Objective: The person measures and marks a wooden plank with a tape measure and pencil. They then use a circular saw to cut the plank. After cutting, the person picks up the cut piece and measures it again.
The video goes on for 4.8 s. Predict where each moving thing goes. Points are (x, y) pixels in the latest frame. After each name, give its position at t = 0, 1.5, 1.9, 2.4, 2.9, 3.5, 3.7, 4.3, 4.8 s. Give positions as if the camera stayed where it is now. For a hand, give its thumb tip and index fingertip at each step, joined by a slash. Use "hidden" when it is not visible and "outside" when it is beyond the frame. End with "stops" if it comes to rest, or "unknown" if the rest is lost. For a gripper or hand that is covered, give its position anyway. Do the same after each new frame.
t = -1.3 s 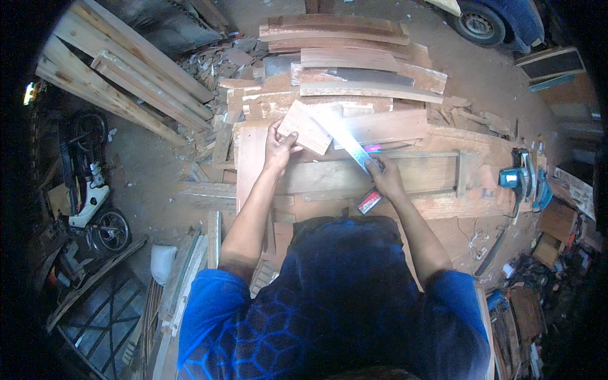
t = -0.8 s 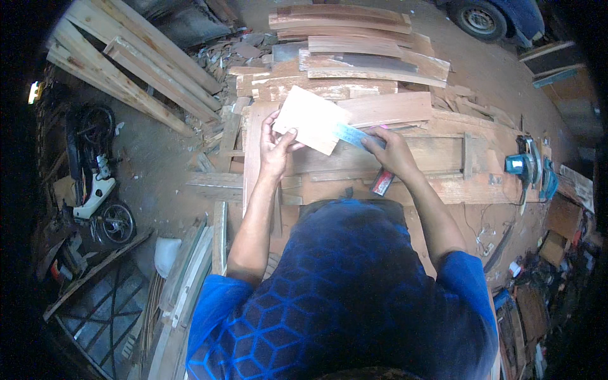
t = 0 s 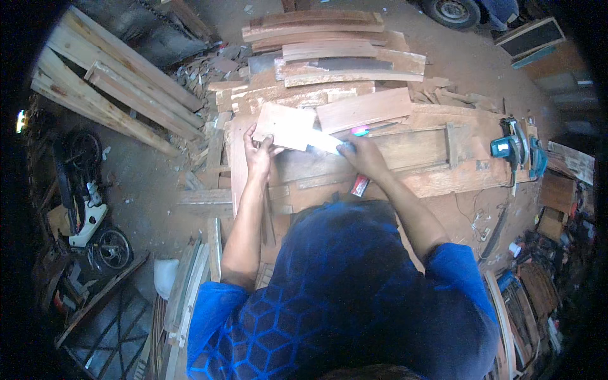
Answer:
small pale wood block: hidden hidden hidden hidden hidden hidden (466, 145) (458, 145) (432, 148)
metal try square with red label: (333, 145) (311, 153) stops
short reddish wooden plank: (364, 109) (389, 132) (443, 127) (462, 144) (394, 159) (407, 148) (402, 148) stops
left hand: (270, 137)/(256, 126) (368, 181)/(361, 162) (449, 166)/(438, 154) (449, 159)/(429, 146) (355, 159)/(344, 157) (393, 160)/(372, 138) (392, 169)/(374, 140) (378, 166)/(368, 147) (460, 136)/(459, 138)
right hand: (340, 148)/(341, 141) (407, 150)/(401, 133) (469, 145)/(458, 134) (482, 147)/(472, 139) (437, 162)/(425, 168) (467, 155)/(472, 142) (472, 155)/(474, 132) (479, 157)/(480, 131) (480, 140)/(467, 139)

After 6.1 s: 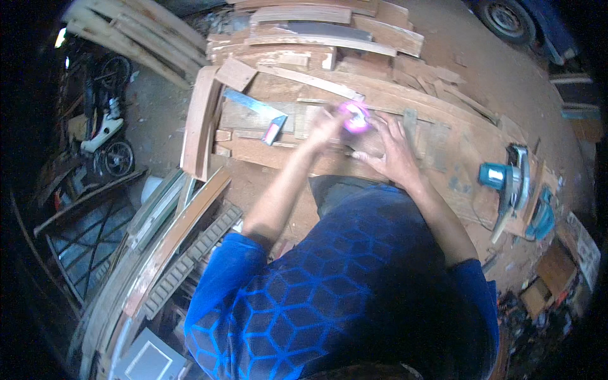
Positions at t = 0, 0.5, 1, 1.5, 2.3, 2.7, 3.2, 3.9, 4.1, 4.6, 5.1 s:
small reddish wood block: (236, 74) (236, 74) (236, 74) (236, 74) (236, 74) (239, 76) (250, 77) (399, 122) (402, 122) (394, 117) (385, 116)
pink and teal tape measure: (354, 117) (394, 170) (420, 172) (419, 173) (415, 163) (399, 184) (368, 128) (452, 183) (454, 185) (449, 182) (444, 177)
left hand: (348, 112)/(340, 109) (370, 147)/(371, 149) (356, 123)/(355, 124) (361, 130)/(358, 127) (287, 103)/(283, 100) (241, 79)/(232, 88) (259, 83)/(235, 69) (372, 126)/(337, 80) (373, 126)/(337, 78) (366, 125)/(327, 76) (360, 120)/(324, 79)
right hand: (362, 151)/(371, 122) (386, 175)/(394, 156) (412, 176)/(416, 163) (413, 176)/(417, 163) (405, 165)/(409, 155) (386, 183)/(393, 172) (353, 133)/(359, 115) (440, 183)/(448, 159) (441, 184)/(449, 160) (434, 181)/(442, 156) (429, 178)/(437, 152)

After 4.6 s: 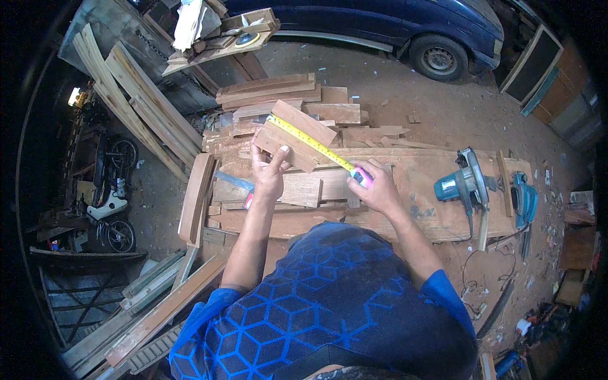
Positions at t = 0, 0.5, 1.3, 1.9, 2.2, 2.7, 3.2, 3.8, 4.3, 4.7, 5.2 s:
small reddish wood block: (295, 136) (292, 138) (291, 139) (247, 191) (250, 188) (275, 177) (298, 190) (297, 189) (229, 155) stops
pink and teal tape measure: (362, 177) (359, 177) (357, 178) (384, 187) (398, 191) (416, 214) stops
left hand: (287, 150)/(265, 129) (285, 150)/(265, 133) (284, 153)/(265, 135) (242, 146)/(273, 145) (247, 139)/(291, 131) (251, 172)/(270, 167) (301, 193)/(280, 189) (296, 191)/(290, 190) (232, 160)/(224, 160) (244, 123)/(241, 114) (247, 108)/(246, 99)
right hand: (351, 181)/(354, 163) (349, 182)/(352, 164) (348, 184)/(351, 166) (384, 178)/(384, 169) (397, 182)/(406, 169) (410, 212)/(417, 207) (414, 211)/(422, 209) (373, 205)/(380, 200) (352, 212)/(357, 211) (350, 228)/(355, 229) (348, 271)/(352, 273)

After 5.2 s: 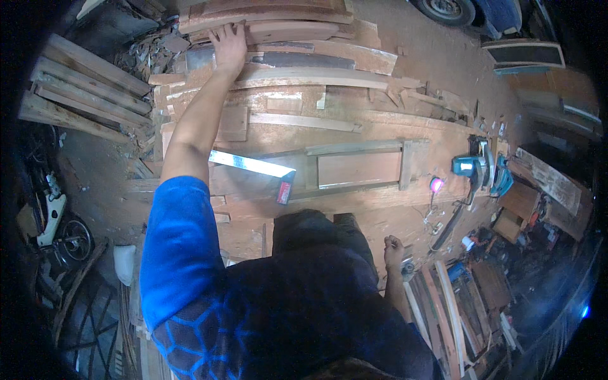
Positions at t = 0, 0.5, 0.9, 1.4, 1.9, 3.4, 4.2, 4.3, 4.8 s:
short reddish wooden plank: (359, 169) (359, 169) (359, 169) (359, 169) (359, 169) (359, 169) (359, 169) (359, 169) (352, 158)
long pale wooden plank: (275, 33) (313, 69) (331, 149) (399, 171) (475, 155) (392, 204) (414, 177) (416, 177) (464, 212)
left hand: (245, 40)/(243, 26) (279, 68)/(271, 59) (311, 165)/(329, 177) (372, 204)/(370, 192) (446, 212)/(442, 201) (438, 217)/(457, 202) (341, 184)/(338, 186) (334, 182)/(330, 182) (340, 177)/(309, 161)
right hand: (388, 238)/(389, 238) (387, 232)/(386, 230) (400, 186)/(399, 181) (428, 161)/(415, 153) (497, 176)/(486, 155) (472, 213)/(466, 192) (477, 176)/(471, 171) (478, 178)/(471, 173) (517, 235)/(507, 227)

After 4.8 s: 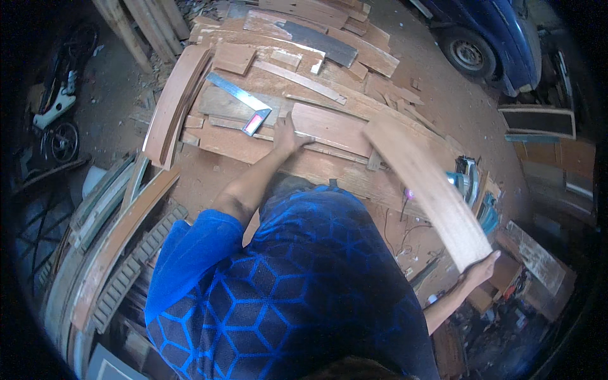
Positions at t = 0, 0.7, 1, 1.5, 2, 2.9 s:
short reddish wooden plank: (331, 129) (343, 139) (333, 139) (334, 135) (339, 133) (331, 133)
long pale wooden plank: (432, 190) (317, 50) (278, 52) stops
left hand: (312, 137)/(288, 113) (327, 146)/(312, 109) (325, 145)/(314, 109) (325, 145)/(314, 109) (330, 145)/(322, 111) (353, 151)/(360, 120)
right hand: (496, 249)/(485, 244) (395, 65)/(383, 75) (362, 95)/(364, 97) (385, 158)/(389, 155) (393, 158)/(394, 156) (390, 157)/(390, 154)

